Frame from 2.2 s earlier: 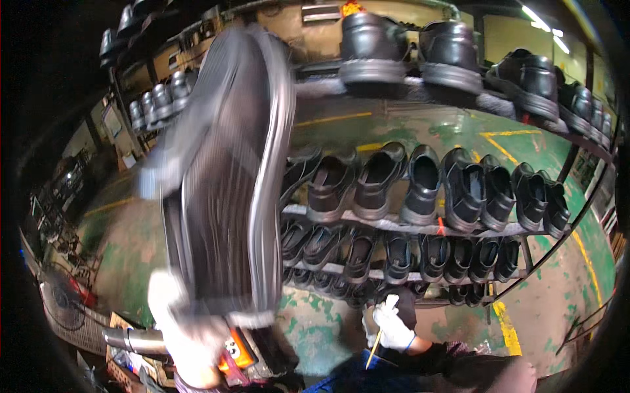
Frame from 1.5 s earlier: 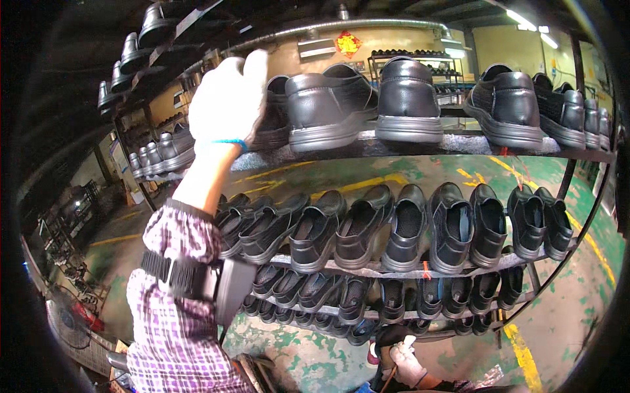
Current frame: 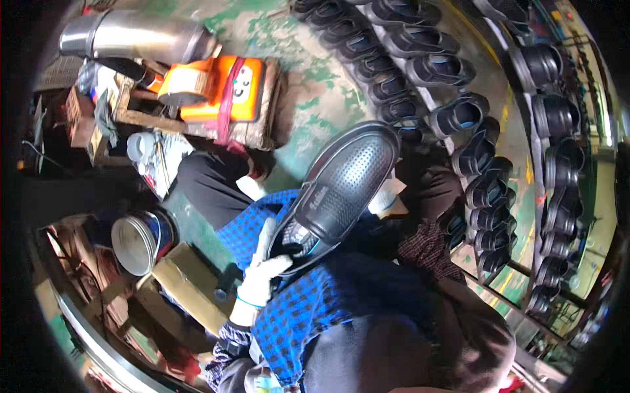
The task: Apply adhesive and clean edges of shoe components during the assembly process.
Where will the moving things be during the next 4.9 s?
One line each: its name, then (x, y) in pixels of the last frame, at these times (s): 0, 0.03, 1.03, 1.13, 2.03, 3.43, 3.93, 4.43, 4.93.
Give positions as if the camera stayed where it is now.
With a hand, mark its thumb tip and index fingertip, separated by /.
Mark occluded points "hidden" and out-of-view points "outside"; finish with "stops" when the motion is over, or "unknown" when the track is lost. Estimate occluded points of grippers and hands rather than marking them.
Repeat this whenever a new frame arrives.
black slip-on shoe: (335, 195) (331, 196) (246, 112) (253, 108) (272, 92) (273, 90) (266, 76) (273, 88) (315, 80)
bunch of wooden pick, rubber block and cloth dauber: (392, 199) (389, 199) (311, 60) (316, 55) (325, 24) (368, 47) (342, 30) (339, 42) (422, 62)
left hand: (286, 263)/(274, 220) (283, 262)/(271, 219) (224, 154)/(177, 140) (234, 146)/(182, 136) (246, 144)/(211, 129) (180, 89)/(216, 102) (178, 96)/(198, 90) (206, 117)/(213, 101) (233, 114)/(243, 99)
right hand: (377, 161)/(362, 156) (370, 163)/(359, 154) (318, 35)/(316, 34) (321, 29)/(319, 30) (320, 20)/(310, 4) (366, 30)/(369, 37) (331, 21)/(323, 16) (341, 21)/(332, 23) (439, 42)/(432, 52)

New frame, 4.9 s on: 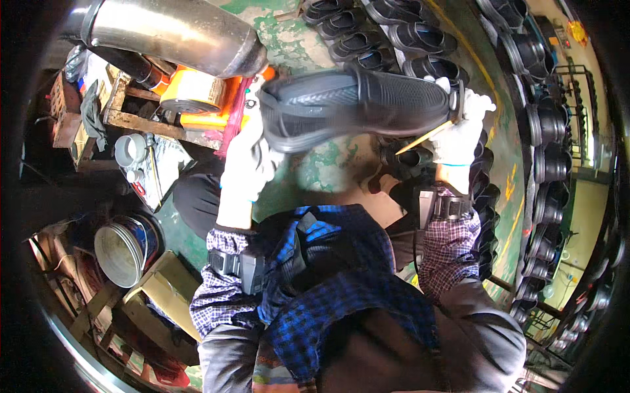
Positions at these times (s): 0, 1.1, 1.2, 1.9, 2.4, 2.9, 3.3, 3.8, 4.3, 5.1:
black slip-on shoe: (349, 106) (311, 261) (313, 260) (321, 251) (304, 227) (310, 231) (320, 240) (316, 245) (303, 241) (313, 248)
bunch of wooden pick, rubber block and cloth dauber: (455, 110) (350, 220) (352, 216) (405, 149) (395, 242) (363, 297) (396, 276) (400, 256) (334, 272) (424, 221)
left hand: (259, 129)/(269, 112) (281, 287)/(279, 251) (280, 291)/(277, 255) (278, 306)/(275, 268) (267, 238)/(307, 232) (268, 242)/(311, 228) (276, 247)/(324, 243) (285, 255)/(318, 243) (291, 258)/(309, 258) (270, 256)/(316, 245)
right hand: (474, 96)/(466, 103) (346, 223)/(351, 185) (346, 223)/(350, 183) (405, 160)/(409, 150) (403, 237)/(407, 223) (369, 307)/(352, 289) (412, 281)/(387, 260) (389, 244)/(391, 237) (330, 284)/(329, 279) (398, 238)/(400, 232)

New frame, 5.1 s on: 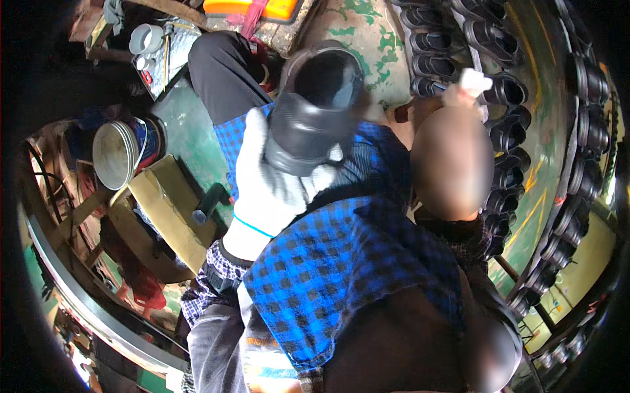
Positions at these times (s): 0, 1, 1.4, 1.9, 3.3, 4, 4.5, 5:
black slip-on shoe: (315, 110) (428, 48) hidden hidden hidden hidden hidden hidden
black slip-on shoe: hidden hidden hidden hidden (358, 59) outside outside (362, 14)
bunch of wooden pick, rubber block and cloth dauber: (463, 98) (472, 142) (463, 163) (577, 237) (421, 47) outside outside (473, 36)
left hand: (258, 112)/(320, 107) (414, 18)/(445, 59) unknown
right hand: (428, 115)/(431, 109) (482, 125)/(484, 124) (473, 151)/(475, 140) (576, 242)/(580, 241) (424, 44)/(427, 27) outside outside (470, 21)/(467, 16)

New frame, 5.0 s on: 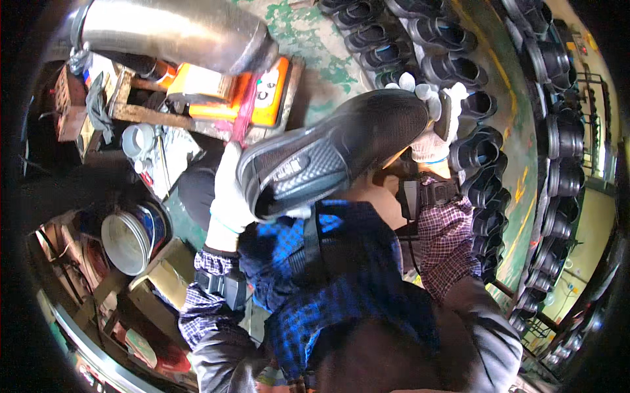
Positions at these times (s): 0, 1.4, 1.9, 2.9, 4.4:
black slip-on shoe: (330, 152) (301, 229) (297, 216) (303, 233) (288, 262)
bunch of wooden pick, rubber block and cloth dauber: (441, 118) (406, 183) (333, 270) (416, 140) (321, 185)
left hand: (232, 148)/(272, 142) (268, 266)/(272, 241) (270, 233)/(292, 222) (267, 278)/(308, 263) (264, 300)/(259, 286)
right hand: (437, 99)/(434, 96) (411, 179)/(422, 168) (328, 275)/(322, 256) (422, 129)/(422, 125) (336, 184)/(313, 169)

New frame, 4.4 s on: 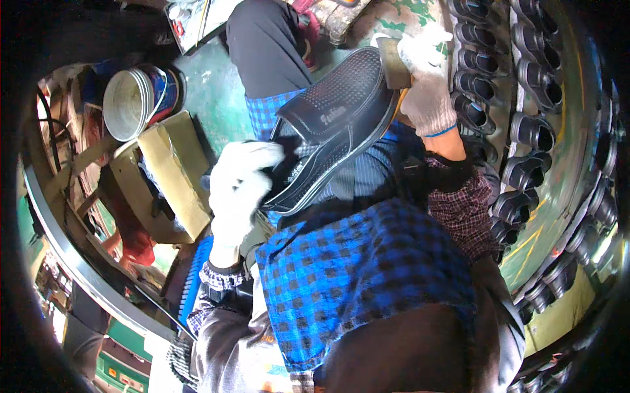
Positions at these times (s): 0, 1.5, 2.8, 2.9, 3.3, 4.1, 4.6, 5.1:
black slip-on shoe: (330, 128) (325, 135) (325, 142) (325, 142) (320, 143) (325, 142) (323, 142) (338, 126)
bunch of wooden pick, rubber block and cloth dauber: (395, 67) (398, 82) (397, 81) (399, 82) (397, 81) (399, 81) (403, 87) (405, 87)
wooden stick with white cloth swab: (204, 20) (204, 20) (269, 138) (259, 153) (253, 156) (274, 122) (206, 36) (199, 31)
left hand: (271, 176)/(274, 153) (250, 120)/(250, 98) (229, 173)/(250, 139) (227, 180)/(246, 143) (231, 187)/(242, 148) (249, 156)/(259, 124) (203, 57)/(203, 38) (269, 149)/(253, 96)
right hand: (410, 74)/(395, 44) (407, 65)/(397, 62) (396, 70)/(387, 60) (393, 72)/(388, 62) (396, 66)/(385, 60) (401, 70)/(393, 57) (415, 65)/(393, 55) (411, 69)/(396, 63)

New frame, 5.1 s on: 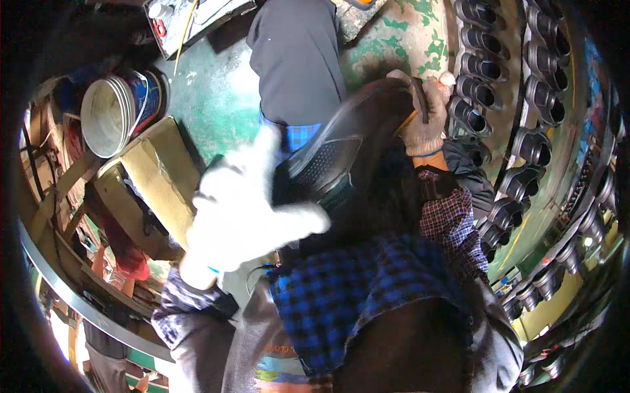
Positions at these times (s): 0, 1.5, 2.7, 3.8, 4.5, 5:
black slip-on shoe: (345, 142) (371, 132) (356, 196) (327, 128) (354, 136) (449, 134)
bunch of wooden pick, rubber block and cloth dauber: (418, 103) (331, 191) (366, 143) (458, 155) (449, 139) (504, 341)
left hand: (283, 189)/(258, 124) (325, 219)/(301, 161) (335, 212)/(314, 152) (293, 190)/(289, 171) (305, 160)/(311, 157) (389, 127)/(389, 134)
right hand: (426, 85)/(410, 76) (335, 194)/(349, 176) (362, 165)/(373, 150) (459, 155)/(464, 134) (422, 172)/(427, 158) (426, 229)/(438, 188)

